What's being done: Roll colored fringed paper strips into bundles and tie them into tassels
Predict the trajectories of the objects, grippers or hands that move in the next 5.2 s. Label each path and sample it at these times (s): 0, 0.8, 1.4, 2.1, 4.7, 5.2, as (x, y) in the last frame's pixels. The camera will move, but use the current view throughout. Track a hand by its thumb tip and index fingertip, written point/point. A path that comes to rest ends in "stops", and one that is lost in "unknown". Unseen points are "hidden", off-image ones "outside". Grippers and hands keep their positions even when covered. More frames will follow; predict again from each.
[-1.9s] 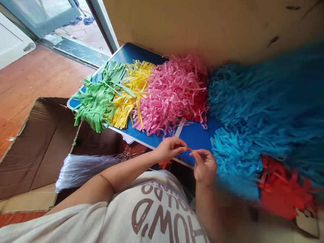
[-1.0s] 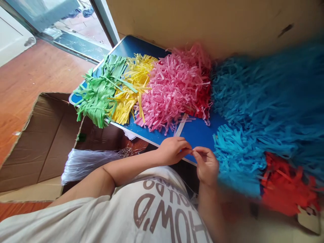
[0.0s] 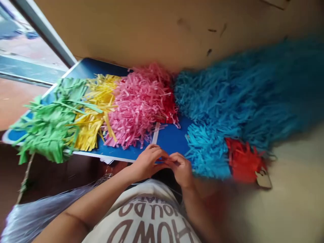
orange fringed paper tassel: (165, 161) (160, 177) (162, 186) (156, 198) (140, 170) (145, 178)
thin white tie string: hidden hidden hidden (189, 200) (191, 193) (178, 187)
left hand: (167, 165)/(167, 159) (180, 167)/(176, 165) (188, 178)/(182, 173) (195, 204)/(185, 202) (175, 191)/(176, 188) (219, 165)/(222, 165)
right hand: (166, 159)/(168, 162) (181, 164)/(178, 163) (187, 173)/(183, 171) (204, 203)/(203, 203) unknown

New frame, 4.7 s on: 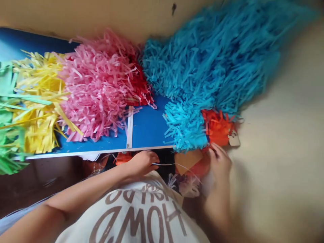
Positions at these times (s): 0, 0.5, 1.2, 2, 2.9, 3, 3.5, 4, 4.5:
orange fringed paper tassel: (124, 159) (132, 165) stops
thin white tie string: (175, 165) (162, 163) stops
left hand: (158, 167)/(159, 164) (194, 135)/(197, 135) (190, 108)/(193, 107) (184, 131)/(183, 127) (182, 123)/(182, 124) (182, 126)/(182, 126) (189, 125)/(188, 126) (191, 120)/(189, 121) (195, 125)/(193, 127)

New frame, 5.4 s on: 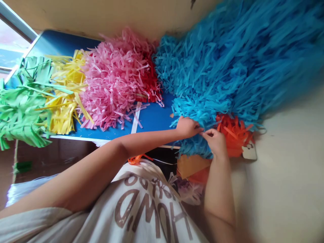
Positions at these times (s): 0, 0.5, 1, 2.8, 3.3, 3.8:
blue fringed paper strip: (201, 134) (222, 136) (249, 117) (154, 126) (138, 129) (146, 127)
left hand: (201, 128)/(195, 130) (199, 138)/(203, 133) (229, 128)/(234, 112) (133, 125)/(137, 123) (138, 157)/(142, 146) (135, 135)/(142, 132)
right hand: (201, 131)/(205, 135) (242, 125)/(245, 131) (274, 89)/(266, 91) (180, 129)/(181, 124) (148, 142)/(144, 141) (156, 136)/(154, 131)

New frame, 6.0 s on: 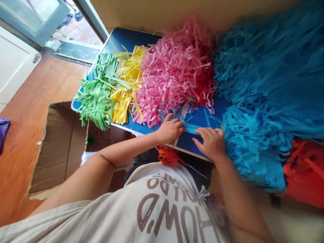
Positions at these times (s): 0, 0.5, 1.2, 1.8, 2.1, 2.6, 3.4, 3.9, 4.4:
blue fringed paper strip: (190, 128) (192, 128) (193, 125) (192, 129) (193, 130) (193, 129) (193, 131) (194, 132) (197, 133)
left hand: (182, 129)/(183, 131) (182, 124)/(178, 126) (188, 127)/(185, 129) (185, 129)/(183, 131) (183, 128)/(180, 128) (183, 127)/(182, 125) (185, 131)/(186, 132) (184, 130)/(181, 129) (187, 132)/(191, 133)
right hand: (196, 136)/(195, 133) (202, 128)/(205, 134) (197, 129)/(197, 132) (201, 133)/(199, 134) (206, 132)/(206, 134) (205, 130)/(205, 131) (203, 133)/(199, 135) (207, 134)/(206, 137) (206, 133)/(202, 133)

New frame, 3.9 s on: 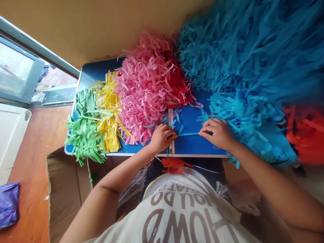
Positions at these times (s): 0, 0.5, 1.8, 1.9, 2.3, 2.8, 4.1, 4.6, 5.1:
blue fringed paper strip: (188, 134) (190, 134) (186, 175) (184, 174) (177, 161) (169, 168) (189, 154) (189, 155) (184, 162)
left hand: (177, 135)/(175, 135) (180, 137)/(185, 136) (186, 156)/(187, 153) (186, 157)/(187, 153) (182, 148)/(182, 146) (175, 140)/(183, 141) (188, 154)/(190, 151) (187, 156)/(188, 155) (195, 166)/(194, 159)
right hand: (200, 131)/(201, 134) (199, 131)/(195, 132) (189, 155)/(191, 150) (188, 152)/(191, 145) (188, 133)/(190, 133) (205, 91)/(205, 91) (193, 151)/(194, 149) (195, 153)/(195, 152) (197, 158)/(196, 161)

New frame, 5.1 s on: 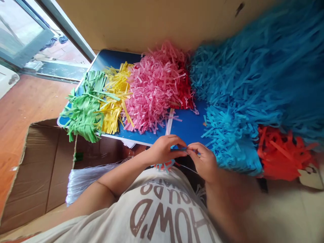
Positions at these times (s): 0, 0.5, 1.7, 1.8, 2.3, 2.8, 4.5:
blue fringed paper strip: (177, 150) (183, 151) (179, 164) (178, 163) (183, 162) (173, 162) (185, 172)
thin white tie string: (189, 169) (189, 169) (189, 169) (189, 169) (189, 168) (189, 168) (209, 179)
left hand: (187, 153)/(187, 149) (185, 149)/(186, 151) (191, 155)/(188, 155) (190, 154)/(187, 154) (191, 155)/(189, 154) (187, 154)/(182, 154) (198, 162)/(194, 162)
right hand: (189, 149)/(187, 151) (191, 148)/(190, 151) (192, 152)/(191, 153) (192, 154)/(191, 153) (194, 152)/(191, 152) (198, 172)/(198, 173) (234, 177)/(226, 174)

